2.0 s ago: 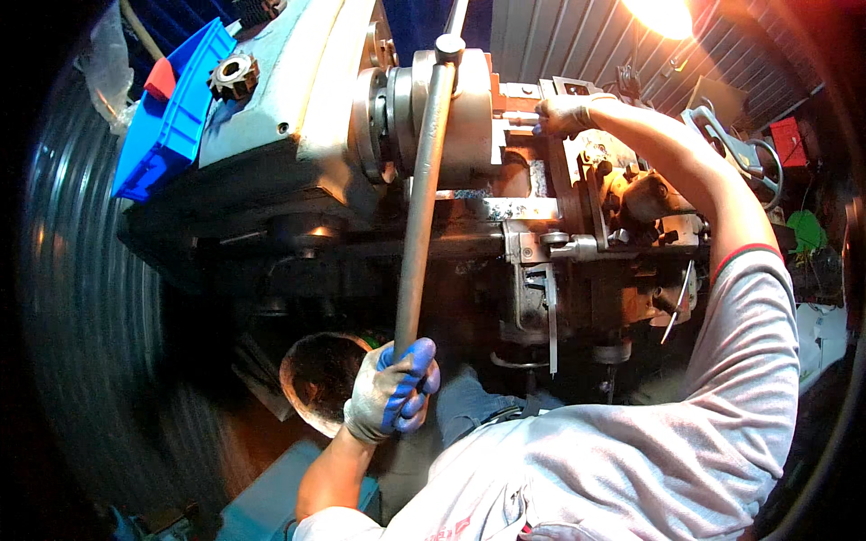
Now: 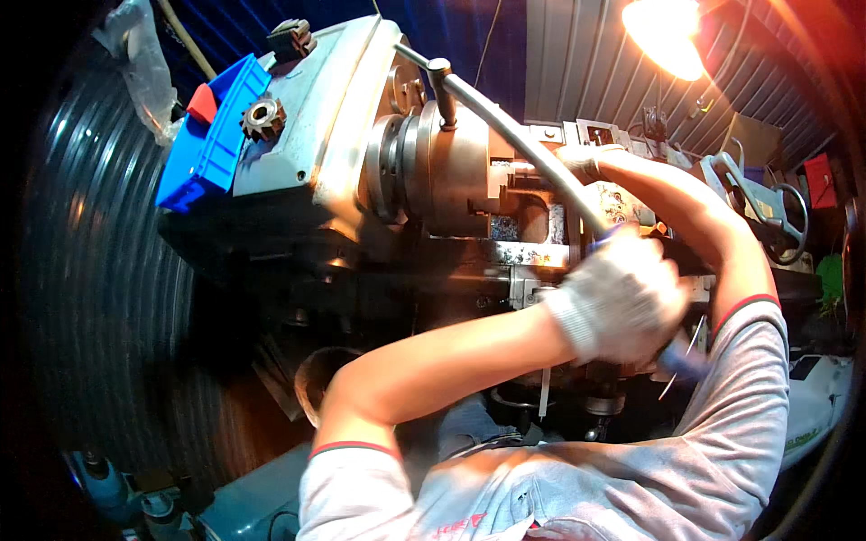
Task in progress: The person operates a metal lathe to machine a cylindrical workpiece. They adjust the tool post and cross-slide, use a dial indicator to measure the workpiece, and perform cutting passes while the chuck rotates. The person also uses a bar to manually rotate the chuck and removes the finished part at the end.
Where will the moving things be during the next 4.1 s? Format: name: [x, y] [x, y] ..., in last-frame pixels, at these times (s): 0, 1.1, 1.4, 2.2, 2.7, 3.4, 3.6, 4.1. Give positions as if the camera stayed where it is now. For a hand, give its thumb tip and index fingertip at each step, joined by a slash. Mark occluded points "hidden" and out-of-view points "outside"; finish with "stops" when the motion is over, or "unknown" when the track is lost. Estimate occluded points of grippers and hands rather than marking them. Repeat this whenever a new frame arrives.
chuck key with long extension bar: [521, 142] [469, 87] [373, 94] [380, 111] [384, 121] [473, 54] stops
cylindrical steel workpiece: [528, 173] [507, 179] [501, 181] [518, 182] [535, 186] [486, 323] [477, 353] [486, 386]
left hand: [633, 305]/[626, 290] [599, 114]/[593, 107] [547, 81]/[542, 78] [483, 90]/[478, 85] [462, 73]/[448, 74] [486, 344]/[493, 310] [461, 369]/[460, 354] [485, 404]/[482, 394]
right hand: [511, 188]/[513, 172] [518, 196]/[520, 180] [516, 194]/[521, 181] [532, 187]/[534, 180] [552, 190]/[550, 184] [521, 326]/[527, 319] [567, 371]/[576, 357] [729, 181]/[737, 167]

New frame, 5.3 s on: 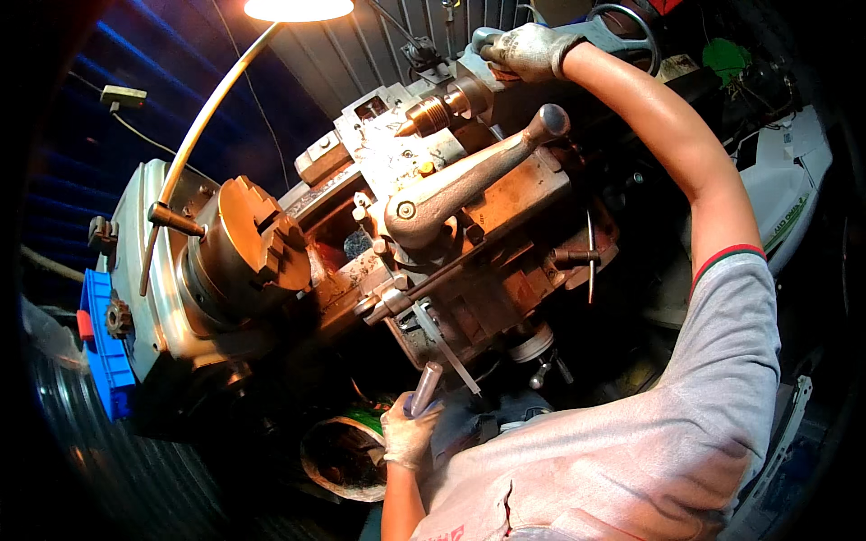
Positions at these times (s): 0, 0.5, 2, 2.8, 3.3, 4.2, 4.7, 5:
cylindrical steel workpiece: [424, 391] [434, 396] [478, 366] [509, 324] [478, 352] [458, 386] [452, 373] [450, 376]
left hand: [440, 406]/[424, 398] [448, 409]/[436, 401] [498, 380]/[487, 379] [531, 344]/[517, 339] [503, 371]/[491, 359] [483, 399]/[468, 399] [472, 386]/[459, 386] [477, 381]/[460, 376]
right hand: [504, 71]/[497, 61] [512, 65]/[490, 52] [530, 84]/[529, 88] [610, 92]/[607, 81] [560, 46]/[563, 39] [574, 24]/[564, 29] [573, 43]/[571, 39] [552, 48]/[557, 41]

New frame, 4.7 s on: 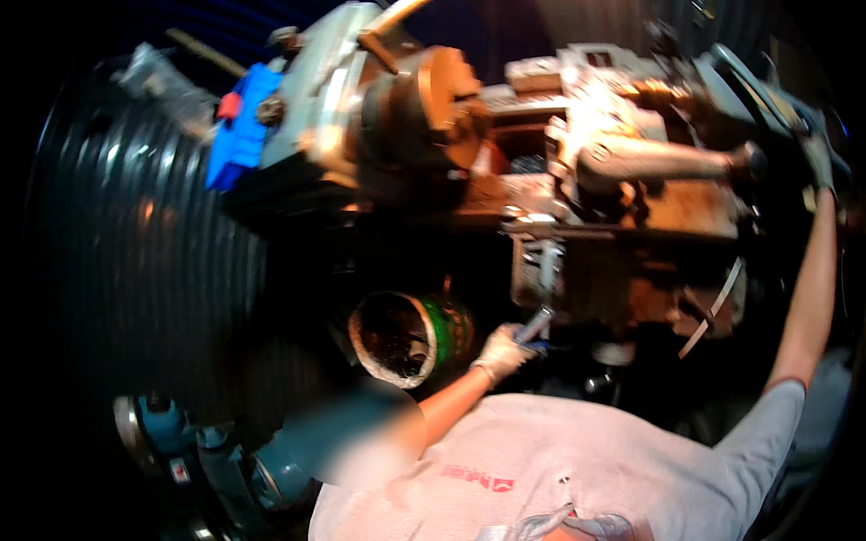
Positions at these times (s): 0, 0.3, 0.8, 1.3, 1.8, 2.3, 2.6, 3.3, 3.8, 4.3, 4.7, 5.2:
cylindrical steel workpiece: [533, 327] [528, 330] [495, 351] [646, 336] [727, 321] [585, 342] [577, 344] [605, 343] [573, 380] [548, 379] [543, 378] [537, 380]
steel vernier caliper: [547, 270] [547, 270] [548, 312] [697, 280] [781, 224] [771, 95] [761, 96] hidden hidden hidden hidden hidden
steel bearing ring: hidden hidden hidden hidden hidden hidden hidden [692, 339] [601, 398] [560, 394] [546, 386] [545, 394]
left hand: [539, 350]/[530, 343] [546, 349]/[535, 336] [507, 377]/[505, 368] [634, 354]/[640, 333] [707, 334]/[723, 306] [592, 357]/[592, 334] [581, 360]/[581, 341] [588, 365]/[585, 341] [542, 384]/[554, 365] [520, 382]/[534, 365] [516, 387]/[530, 366] [508, 389]/[543, 362]
right hand: [786, 115]/[785, 111] [767, 107]/[773, 103] [779, 120]/[788, 115] [726, 326]/[721, 303] [770, 254]/[774, 248] [798, 122]/[794, 107] [791, 121]/[783, 103] [684, 344]/[677, 311] [565, 421]/[605, 363] [531, 423]/[577, 366] [516, 416]/[563, 357] [518, 423]/[563, 366]

